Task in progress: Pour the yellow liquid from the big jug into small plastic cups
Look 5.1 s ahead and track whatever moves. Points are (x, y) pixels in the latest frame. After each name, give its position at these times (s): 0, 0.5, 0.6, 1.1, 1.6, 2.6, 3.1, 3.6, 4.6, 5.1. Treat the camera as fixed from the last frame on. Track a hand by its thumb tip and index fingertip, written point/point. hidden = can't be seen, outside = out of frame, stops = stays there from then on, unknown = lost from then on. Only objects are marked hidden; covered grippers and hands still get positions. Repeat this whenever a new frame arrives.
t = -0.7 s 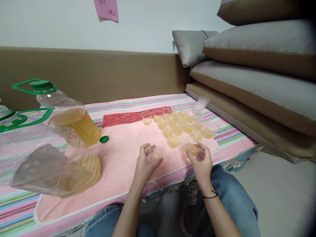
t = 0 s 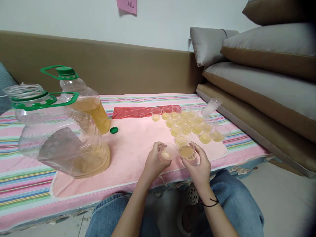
clear plastic cup of yellow liquid: (187, 152) (187, 150) (186, 150) (185, 149) (185, 149) (184, 148) (184, 149) (187, 151) (195, 150) (192, 153)
left hand: (169, 160)/(165, 146) (169, 161)/(166, 147) (169, 161)/(165, 147) (168, 161)/(165, 147) (169, 162)/(165, 147) (169, 162)/(165, 147) (169, 162)/(164, 147) (169, 162)/(164, 147) (171, 154)/(160, 141) (173, 159)/(165, 145)
right hand: (185, 156)/(191, 144) (186, 155)/(189, 142) (186, 155)/(189, 142) (185, 154)/(187, 141) (184, 154)/(186, 141) (183, 154)/(186, 142) (183, 154)/(186, 142) (183, 154)/(189, 142) (193, 152)/(202, 142) (189, 155)/(198, 143)

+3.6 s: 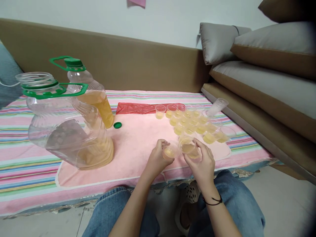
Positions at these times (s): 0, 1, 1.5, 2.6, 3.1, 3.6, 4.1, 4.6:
clear plastic cup of yellow liquid: (190, 149) (199, 149) (196, 152) (191, 150) (191, 149) (195, 152) (201, 151) (200, 140)
left hand: (172, 159)/(168, 144) (175, 151)/(164, 138) (176, 157)/(168, 142) (176, 161)/(171, 146) (176, 161)/(171, 146) (176, 160)/(170, 145) (175, 158)/(169, 144) (175, 157)/(169, 143)
right hand: (187, 152)/(193, 140) (197, 151)/(206, 142) (192, 154)/(202, 142) (191, 154)/(193, 140) (190, 153)/(192, 140) (192, 153)/(197, 140) (199, 152)/(209, 143) (198, 139)/(207, 135)

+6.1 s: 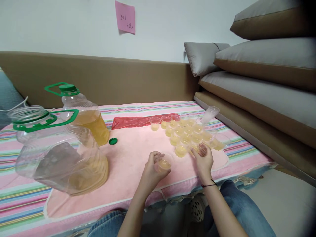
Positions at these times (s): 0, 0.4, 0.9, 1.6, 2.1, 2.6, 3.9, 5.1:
clear plastic cup of yellow liquid: (164, 163) (159, 160) (157, 159) (153, 159) (155, 158) (154, 159) (142, 158) (148, 163)
clear plastic cup of yellow liquid: hidden (173, 126) (173, 126) (173, 126) (170, 124) (169, 126) (156, 155) (164, 158)
left hand: (169, 170)/(160, 156) (164, 164)/(154, 154) (163, 160)/(152, 151) (159, 162)/(149, 150) (159, 164)/(151, 152) (159, 164)/(150, 152) (148, 160)/(137, 151) (152, 168)/(144, 155)
right hand: (192, 148)/(201, 143) (197, 155)/(207, 149) (192, 157)/(196, 153) (179, 133)/(179, 128) (168, 130)/(169, 124) (168, 131)/(168, 121) (160, 158)/(150, 138) (162, 161)/(167, 147)

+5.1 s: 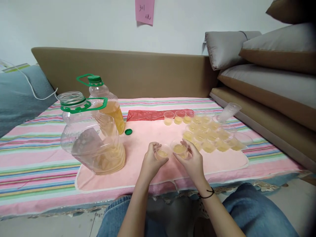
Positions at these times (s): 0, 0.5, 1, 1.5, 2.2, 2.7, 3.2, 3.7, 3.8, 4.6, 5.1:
clear plastic cup of yellow liquid: (162, 153) (165, 154) (166, 155) (166, 155) (167, 155) (167, 155) (166, 153) (165, 149) (164, 147) (167, 129) (171, 124)
clear plastic cup of yellow liquid: (180, 149) (183, 149) (183, 149) (182, 148) (182, 148) (183, 149) (189, 142) (195, 137) (200, 131) (188, 114) (186, 117)
left hand: (167, 158)/(159, 146) (169, 160)/(161, 145) (171, 162)/(164, 146) (171, 162)/(165, 146) (171, 162)/(165, 146) (172, 161)/(165, 146) (173, 154)/(162, 141) (172, 151)/(161, 138) (171, 152)/(161, 139) (173, 132)/(164, 124) (176, 127)/(168, 121)
right hand: (176, 152)/(182, 140) (182, 152)/(183, 139) (183, 152)/(183, 139) (184, 153)/(182, 139) (184, 153)/(181, 139) (184, 153)/(182, 139) (186, 144)/(192, 132) (193, 138)/(198, 124) (197, 132)/(201, 118) (186, 113)/(193, 101) (184, 117)/(189, 101)

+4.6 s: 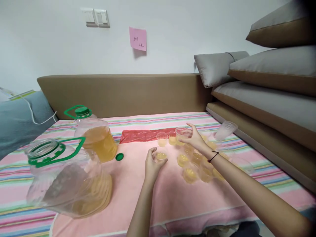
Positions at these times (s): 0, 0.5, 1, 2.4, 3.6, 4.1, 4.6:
clear plastic cup of yellow liquid: (160, 156) (165, 150) (164, 146) (167, 150) stops
clear plastic cup of yellow liquid: (182, 137) (180, 141) (181, 142) (191, 142) (189, 146) stops
left hand: (166, 159)/(157, 149) (171, 152)/(162, 144) (171, 148)/(159, 138) (176, 145)/(187, 134) unknown
right hand: (179, 138)/(186, 123) (177, 142)/(182, 124) (178, 143)/(184, 126) (186, 147)/(194, 124) unknown

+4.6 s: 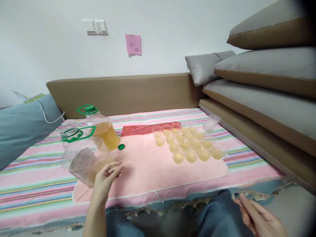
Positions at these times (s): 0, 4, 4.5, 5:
empty clear plastic cup: hidden (190, 122) (158, 162) (157, 166)
right hand: (238, 196)/(233, 199) (195, 119)/(196, 99) (160, 163)/(157, 147) (156, 164)/(153, 149)

